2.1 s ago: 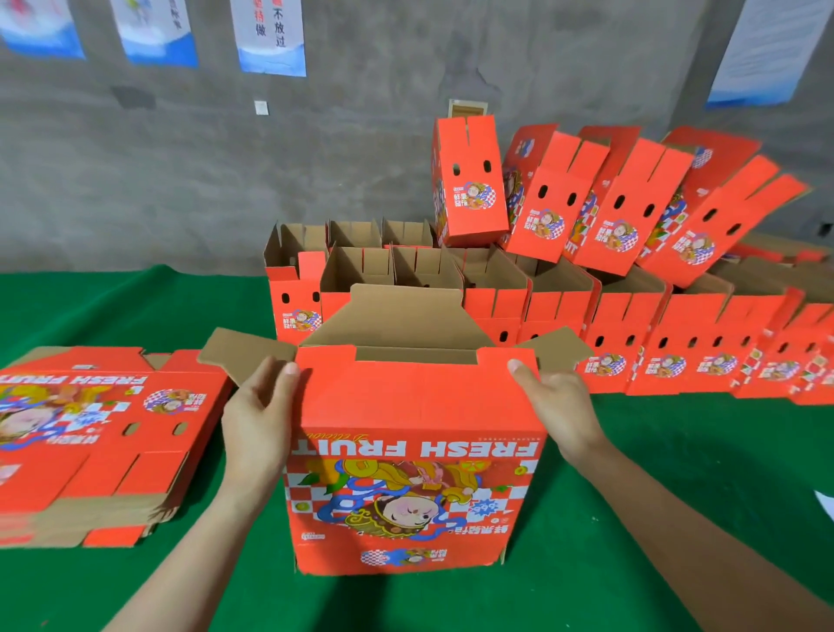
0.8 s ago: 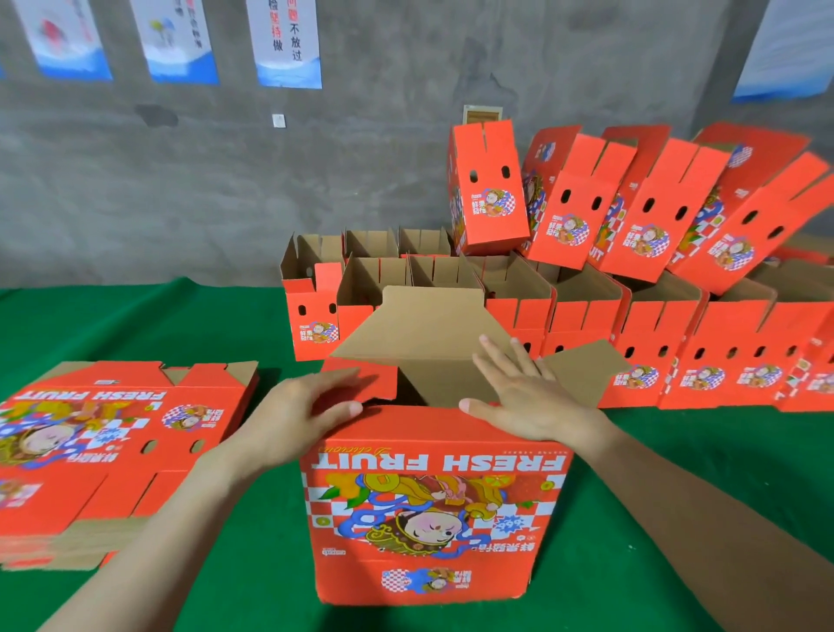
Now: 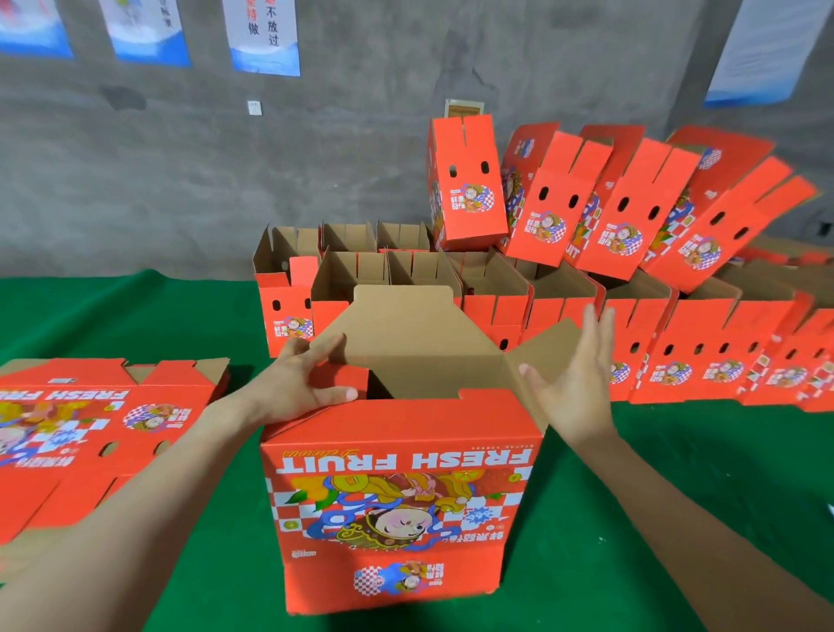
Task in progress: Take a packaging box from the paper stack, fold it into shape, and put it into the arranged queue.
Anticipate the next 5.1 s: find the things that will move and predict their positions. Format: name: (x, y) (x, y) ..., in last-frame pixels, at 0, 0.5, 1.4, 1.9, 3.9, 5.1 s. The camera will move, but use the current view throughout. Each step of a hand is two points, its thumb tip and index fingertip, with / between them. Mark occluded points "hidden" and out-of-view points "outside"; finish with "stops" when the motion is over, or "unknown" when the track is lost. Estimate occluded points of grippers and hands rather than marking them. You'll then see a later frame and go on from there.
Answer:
red Fresh Fruit cardboard box: (401, 469) (403, 472) (409, 479) (408, 479) (402, 361) (368, 290)
left hand: (354, 390)/(342, 331) (356, 391)/(344, 331) (374, 396)/(351, 352) (377, 402)/(345, 354) (252, 321)/(282, 329) (299, 362)/(351, 362)
right hand: (525, 365)/(586, 304) (484, 404)/(472, 371) (467, 402)/(466, 358) (460, 412)/(469, 360) (535, 391)/(532, 337) (361, 382)/(369, 309)

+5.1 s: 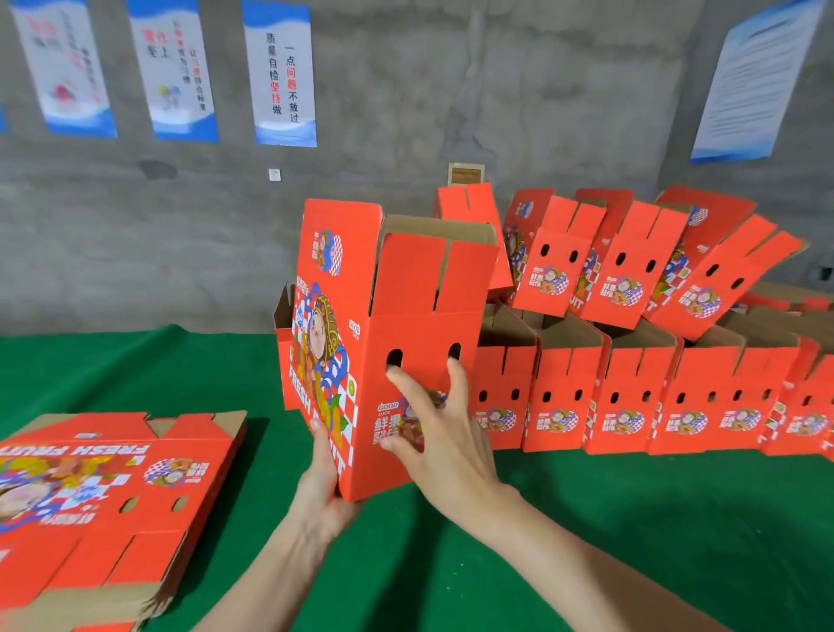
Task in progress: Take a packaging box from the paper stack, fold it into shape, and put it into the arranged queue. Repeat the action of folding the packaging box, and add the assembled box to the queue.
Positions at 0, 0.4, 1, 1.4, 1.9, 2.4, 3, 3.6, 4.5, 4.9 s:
red Fresh Fruit cardboard box: (384, 345) (372, 299) (405, 236) (426, 252) (436, 250) (419, 262) stops
red Fresh Fruit cardboard box: (85, 502) (85, 502) (85, 502) (85, 502) (85, 502) (85, 502) (85, 502) (36, 502) (55, 521) (60, 404)
left hand: (322, 416)/(369, 415) (302, 362)/(313, 390) (368, 297)/(377, 294) (406, 330)/(413, 323) (404, 330)/(411, 321) (404, 330)/(410, 321) (344, 351)/(346, 335) (108, 530)/(91, 501) (133, 526)/(136, 514) (179, 389)/(151, 357)
right hand: (383, 435)/(391, 367) (361, 367)/(360, 316) (397, 270)/(395, 234) (421, 279)/(417, 252) (418, 284)/(423, 243) (404, 307)/(407, 279) (379, 287)/(373, 283) (262, 467)/(257, 451) (225, 474)/(226, 475) (180, 389)/(161, 381)

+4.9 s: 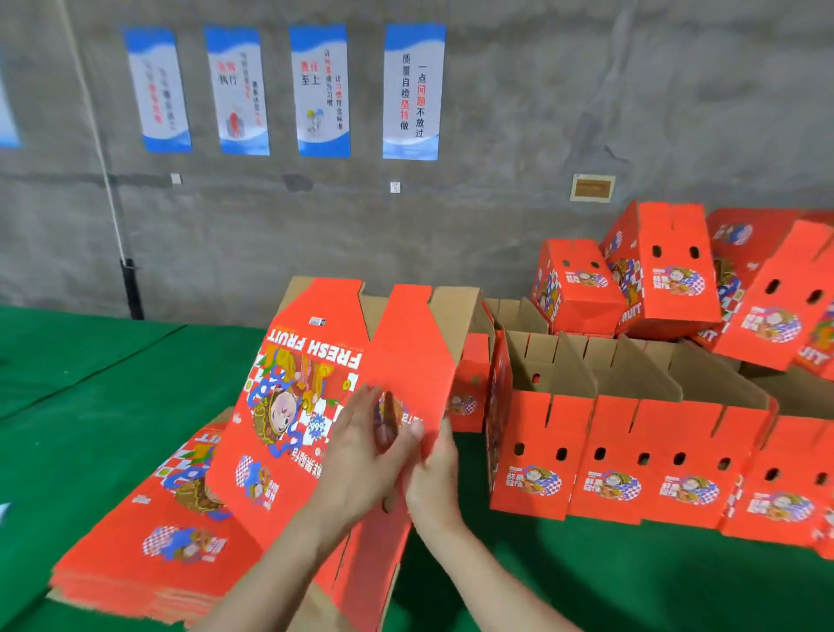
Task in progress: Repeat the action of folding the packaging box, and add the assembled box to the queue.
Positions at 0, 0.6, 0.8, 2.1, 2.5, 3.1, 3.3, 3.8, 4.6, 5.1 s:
red Fresh Fruit cardboard box: (341, 437) (329, 398) (334, 409) (664, 580) (680, 603) outside outside (659, 620) stops
left hand: (416, 425)/(380, 383) (245, 355)/(263, 354) (194, 365)/(211, 364) (568, 480)/(609, 471) unknown
right hand: (410, 421)/(394, 412) (318, 432)/(321, 363) (383, 332)/(395, 270) outside outside outside outside outside outside/(817, 578) (793, 546)/(770, 492)

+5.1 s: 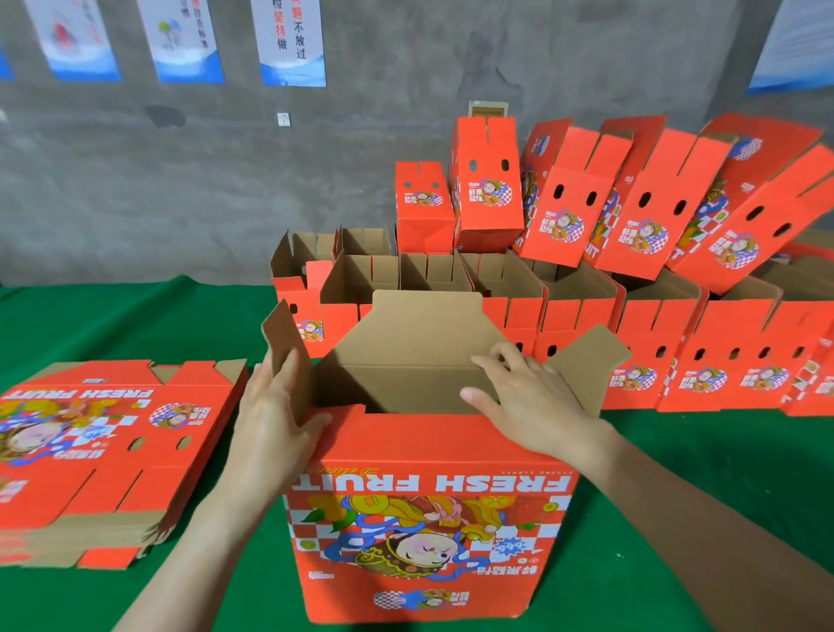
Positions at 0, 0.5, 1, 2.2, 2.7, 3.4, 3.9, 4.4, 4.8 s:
red Fresh Fruit cardboard box: (427, 469) (426, 473) (425, 479) (427, 495) (424, 491) (430, 490) (424, 489) (437, 417) (420, 410)
left hand: (322, 417)/(297, 343) (353, 374)/(360, 361) (364, 387)/(367, 344) (335, 377)/(349, 380) (386, 407)/(360, 357) (387, 403)/(356, 364) (303, 392)/(338, 416) (256, 345)/(332, 374) (221, 321)/(297, 351)
right hand: (463, 385)/(471, 351) (456, 393)/(471, 344) (546, 352)/(602, 285) (521, 389)/(511, 400) (476, 415)/(485, 359) (476, 401)/(488, 358) (536, 388)/(518, 406) (569, 401)/(560, 421) (580, 404)/(561, 361)

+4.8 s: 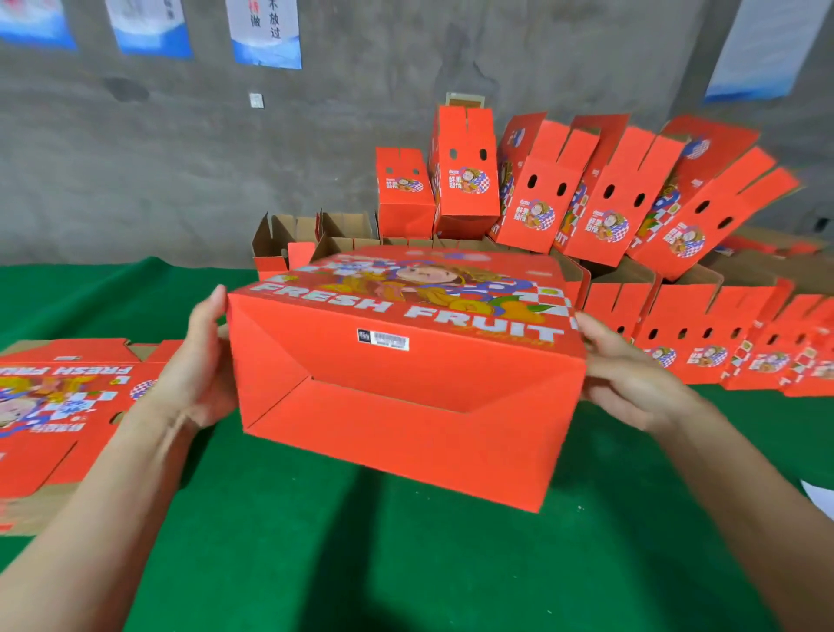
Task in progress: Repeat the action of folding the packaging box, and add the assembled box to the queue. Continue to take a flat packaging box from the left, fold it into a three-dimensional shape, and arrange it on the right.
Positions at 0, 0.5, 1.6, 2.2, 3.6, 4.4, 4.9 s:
red Fresh Fruit cardboard box: (410, 365) (399, 247) (227, 196) (336, 143) (332, 168) (282, 187) (282, 187)
red Fresh Fruit cardboard box: (65, 414) (65, 414) (65, 414) (65, 414) (65, 414) (69, 476) (139, 501)
left hand: (225, 282)/(297, 312) (306, 313)/(353, 317) (168, 277)/(196, 272) (298, 214)/(303, 209) (319, 255)/(316, 235) (88, 438)/(80, 412) (106, 435)/(88, 429)
right hand: (549, 358)/(534, 323) (419, 352)/(445, 290) (225, 251)/(194, 184) (326, 184)/(320, 141) (319, 232)/(322, 209) (177, 318)/(177, 312) (221, 416)/(236, 390)

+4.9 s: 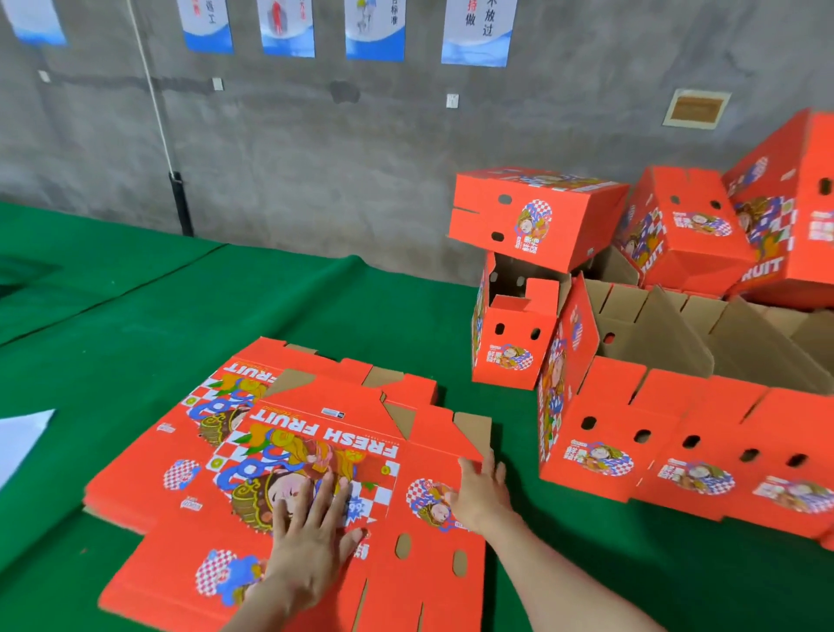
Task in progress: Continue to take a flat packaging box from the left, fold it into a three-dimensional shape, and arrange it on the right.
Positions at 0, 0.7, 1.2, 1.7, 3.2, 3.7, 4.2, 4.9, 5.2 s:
red Fresh Fruit cardboard box: (319, 508) (385, 433) (510, 419) (600, 380) (668, 508) (726, 548) (706, 580) outside outside
left hand: (361, 515)/(328, 475) (366, 446)/(334, 397) (633, 458)/(597, 368) outside (673, 422)/(661, 384) unknown
right hand: (449, 492)/(461, 456) (526, 378)/(527, 355) outside/(832, 415) outside outside outside outside outside outside

